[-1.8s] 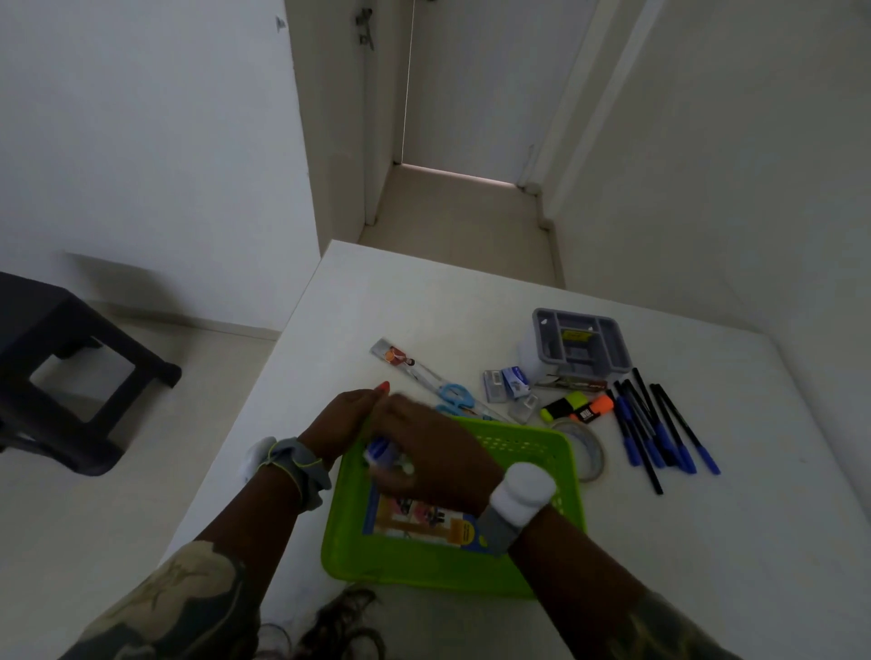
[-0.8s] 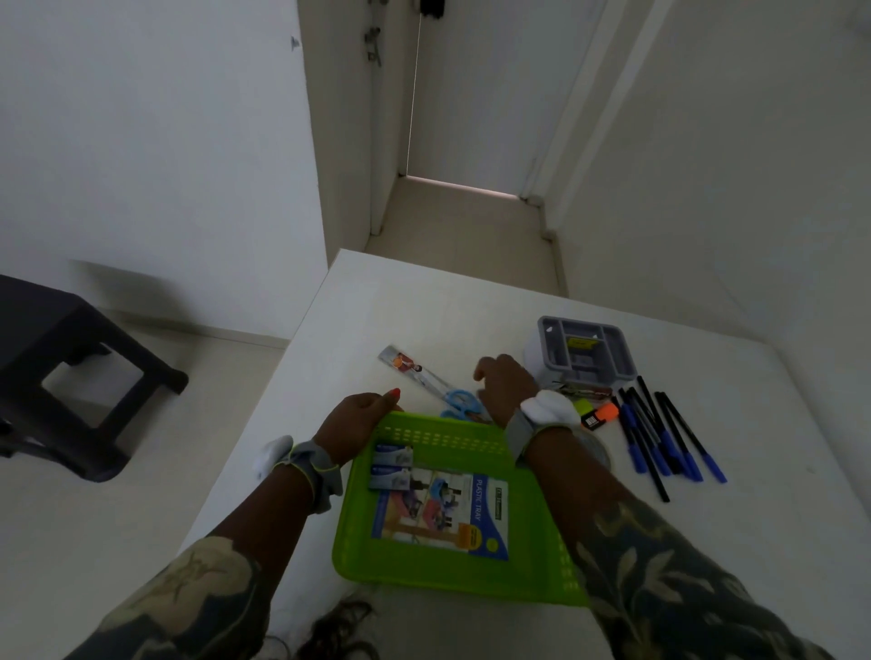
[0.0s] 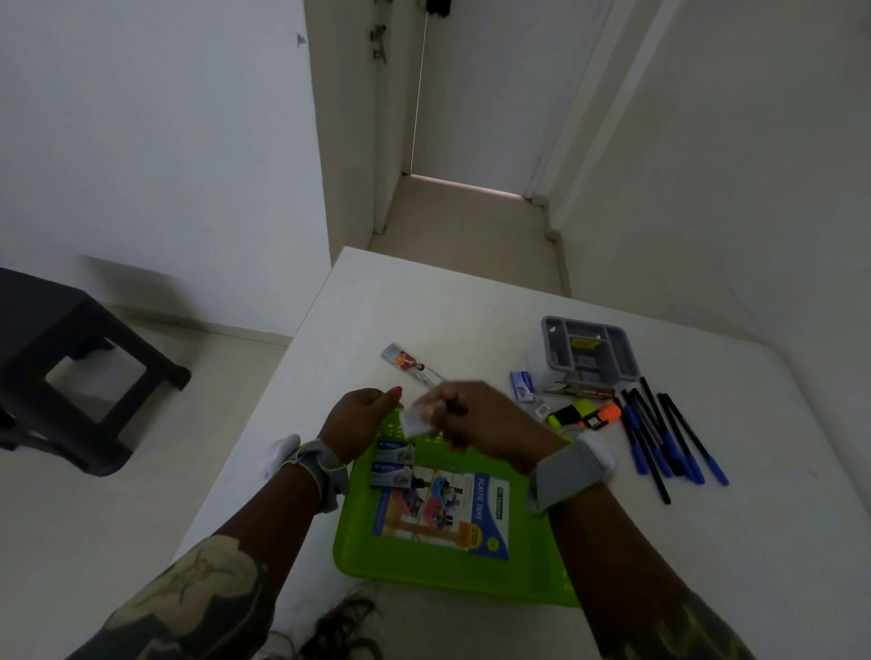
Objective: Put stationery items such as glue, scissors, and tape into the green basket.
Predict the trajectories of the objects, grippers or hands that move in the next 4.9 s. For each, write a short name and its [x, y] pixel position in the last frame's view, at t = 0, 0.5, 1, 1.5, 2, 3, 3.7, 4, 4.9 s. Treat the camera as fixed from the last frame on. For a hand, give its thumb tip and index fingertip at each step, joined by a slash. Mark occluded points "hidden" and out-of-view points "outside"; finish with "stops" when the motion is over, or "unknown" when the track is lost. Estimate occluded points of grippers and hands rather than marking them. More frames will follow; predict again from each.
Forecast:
blue and white eraser: [418, 420] [418, 511] [400, 525] [386, 501] stops
blue and white eraser: [521, 386] [521, 386] [521, 386] [521, 386] [521, 386] [438, 398] [374, 526] [383, 527] [383, 527]
blue and white eraser: [536, 410] [536, 410] [536, 410] [536, 410] [536, 410] [536, 410] [536, 410] [519, 400] [463, 368]
right hand: [422, 412]/[420, 418] [433, 509]/[428, 493] [417, 530]/[415, 502] [394, 499]/[419, 501] [446, 371]/[461, 387] [447, 422]/[448, 395] [390, 537]/[394, 510] [484, 377]/[497, 385] [485, 359]/[452, 358]

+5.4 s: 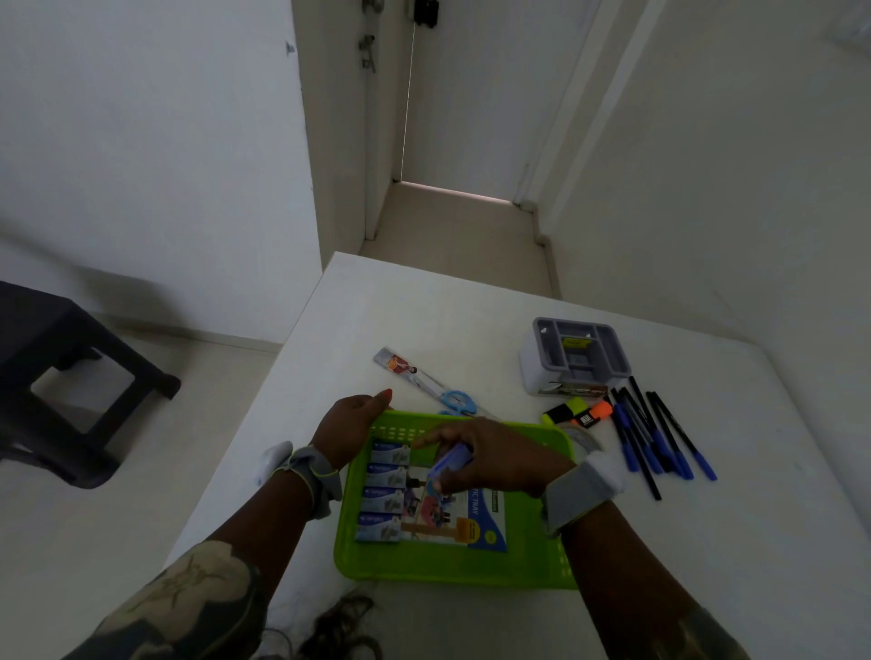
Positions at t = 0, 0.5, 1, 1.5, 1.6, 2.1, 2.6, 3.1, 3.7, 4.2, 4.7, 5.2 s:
blue and white eraser: [450, 464] [417, 503] [379, 558] [374, 553] stops
blue-handled scissors: [467, 407] [467, 407] [467, 407] [467, 407] [467, 407] [467, 407] [461, 407] [459, 387] [460, 395] [443, 451] [445, 511] [430, 485]
left hand: [389, 389]/[393, 412] [389, 390]/[393, 414] [390, 390]/[394, 413] [389, 390]/[393, 413] [388, 390]/[393, 413] [392, 392]/[396, 416] [392, 391]/[395, 416] [391, 391]/[396, 415] [393, 363]/[408, 383] [447, 412]/[448, 397] [409, 403]/[408, 405] [410, 411]/[410, 413]
right hand: [432, 479]/[416, 446] [408, 525]/[408, 512] [393, 536]/[402, 529] [403, 493]/[402, 452] [402, 494]/[395, 442] [396, 471]/[391, 446] [458, 414]/[448, 387] [468, 368]/[458, 345] [491, 395]/[500, 363] [462, 412]/[448, 391] [457, 496]/[453, 458] [461, 448]/[472, 467]

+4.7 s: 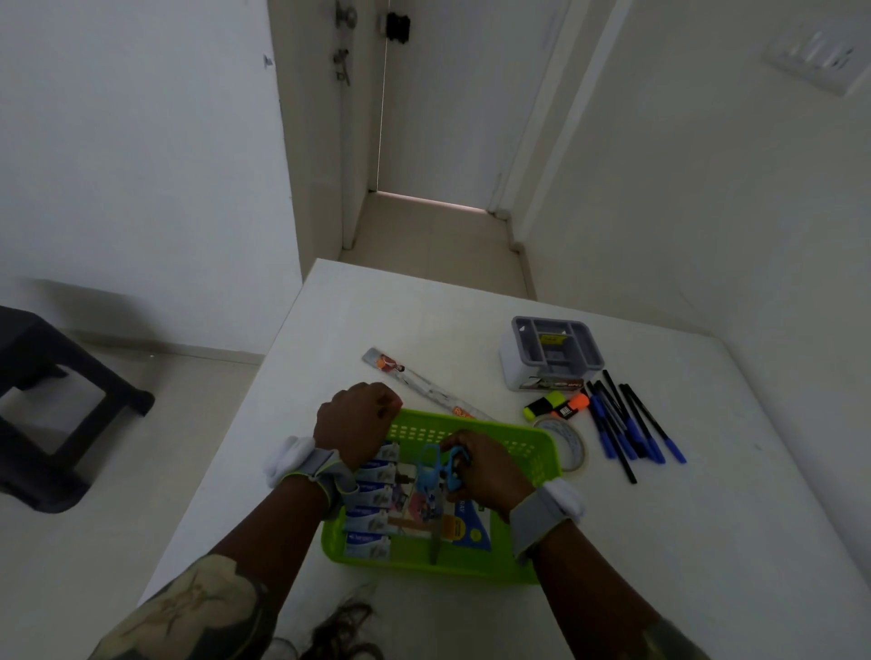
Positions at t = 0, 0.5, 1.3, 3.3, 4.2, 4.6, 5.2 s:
blue-handled scissors: [437, 493] [415, 448] stops
roll of clear tape: [555, 444] [555, 444] [555, 432] [474, 461] stops
ruler in plastic sleeve: [433, 392] [433, 392] [433, 392] [430, 363] [467, 323] [413, 363] [405, 377]
left hand: [396, 400]/[396, 402] [398, 407]/[397, 410] [435, 411]/[432, 408] [407, 390]/[413, 386] [400, 366]/[394, 371] [332, 342]/[345, 331] [343, 327]/[326, 325]
right hand: [446, 487]/[441, 451] [448, 441]/[459, 459] [541, 459]/[552, 467] [457, 382]/[467, 383] [478, 365]/[484, 369] [452, 385]/[463, 390] [461, 403]/[464, 398]

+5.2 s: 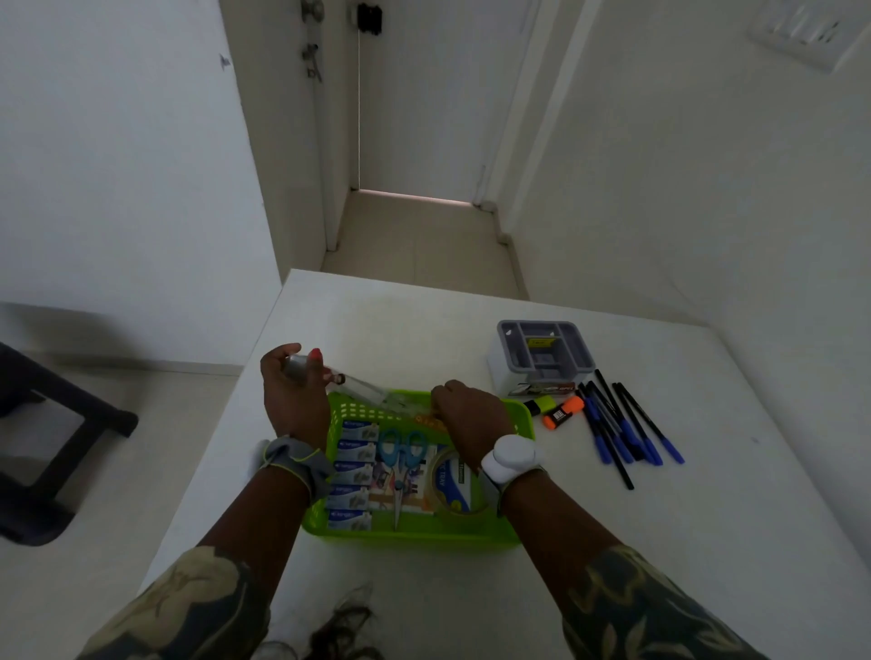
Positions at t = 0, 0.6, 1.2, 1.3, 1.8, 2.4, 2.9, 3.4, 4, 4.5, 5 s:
green plastic basket: [426, 471] [426, 471] [426, 471] [426, 471] [423, 466] [417, 466] [420, 447] [538, 356] [728, 387] [750, 404] [754, 412]
ruler in plastic sleeve: [384, 400] [385, 406] [797, 375] stops
left hand: [315, 350]/[297, 347] [295, 351]/[271, 349] [400, 350]/[403, 336] [440, 361]/[446, 352] [465, 365]/[466, 349] [347, 415]/[337, 442] [347, 425]/[339, 429] [481, 288]/[469, 292] [679, 296]/[661, 295] [722, 325]/[714, 308] [723, 344]/[724, 313]
right hand: [447, 420]/[450, 416] [454, 400]/[454, 403] [512, 386]/[509, 386] [542, 391]/[538, 389] [502, 438]/[514, 405] [508, 433]/[512, 417] [521, 423]/[524, 398] [657, 377]/[642, 358] [819, 424]/[814, 410] [817, 446]/[828, 439] [811, 450]/[824, 446]

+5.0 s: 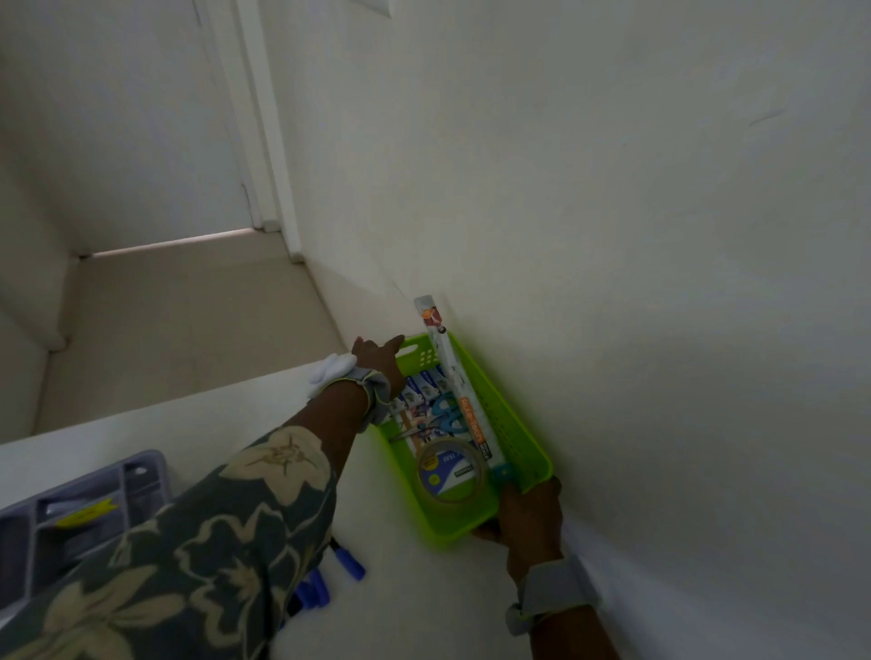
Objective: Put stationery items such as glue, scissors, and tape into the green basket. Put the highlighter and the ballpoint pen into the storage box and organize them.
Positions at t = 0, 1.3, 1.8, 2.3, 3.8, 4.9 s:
gray storage box: [82, 524] [82, 524] [82, 524] [55, 545] outside outside
yellow highlighter: [67, 649] [67, 649] [67, 649] [67, 649] outside outside
orange highlighter: [184, 591] [184, 591] [184, 591] [184, 591] [184, 591] outside
left hand: [398, 374]/[398, 330] [377, 398]/[368, 348] outside/[10, 497] outside outside outside
right hand: [506, 477]/[520, 462] [491, 446]/[551, 433] [129, 579]/[168, 504] [98, 539]/[137, 510] outside outside

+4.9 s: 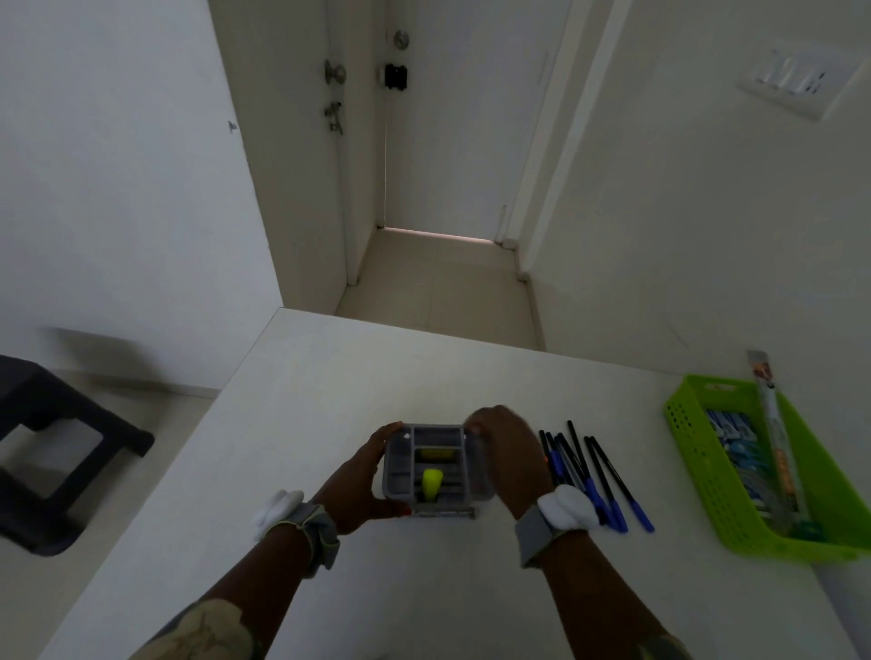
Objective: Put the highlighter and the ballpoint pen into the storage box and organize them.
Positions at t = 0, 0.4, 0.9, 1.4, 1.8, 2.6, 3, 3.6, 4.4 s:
gray storage box: [437, 469] [437, 470] [439, 469] [436, 469] [438, 469] [451, 478] [478, 503] stops
orange highlighter: [513, 485] [511, 488] [487, 427] [446, 477] [449, 482] [488, 522] stops
black pen with blue cap: hidden hidden hidden hidden hidden hidden [579, 447] [438, 424] [435, 457]
left hand: [418, 510]/[404, 420] [421, 505]/[405, 421] [418, 509]/[405, 421] [418, 509]/[404, 422] [422, 509]/[404, 422] [434, 519]/[419, 427] [447, 530]/[440, 444] [453, 406]/[455, 394] [459, 447]/[454, 424]
right hand: [483, 438]/[468, 435] [517, 509]/[514, 493] [487, 425]/[477, 418] [458, 460]/[447, 461] [455, 481]/[442, 467] unknown

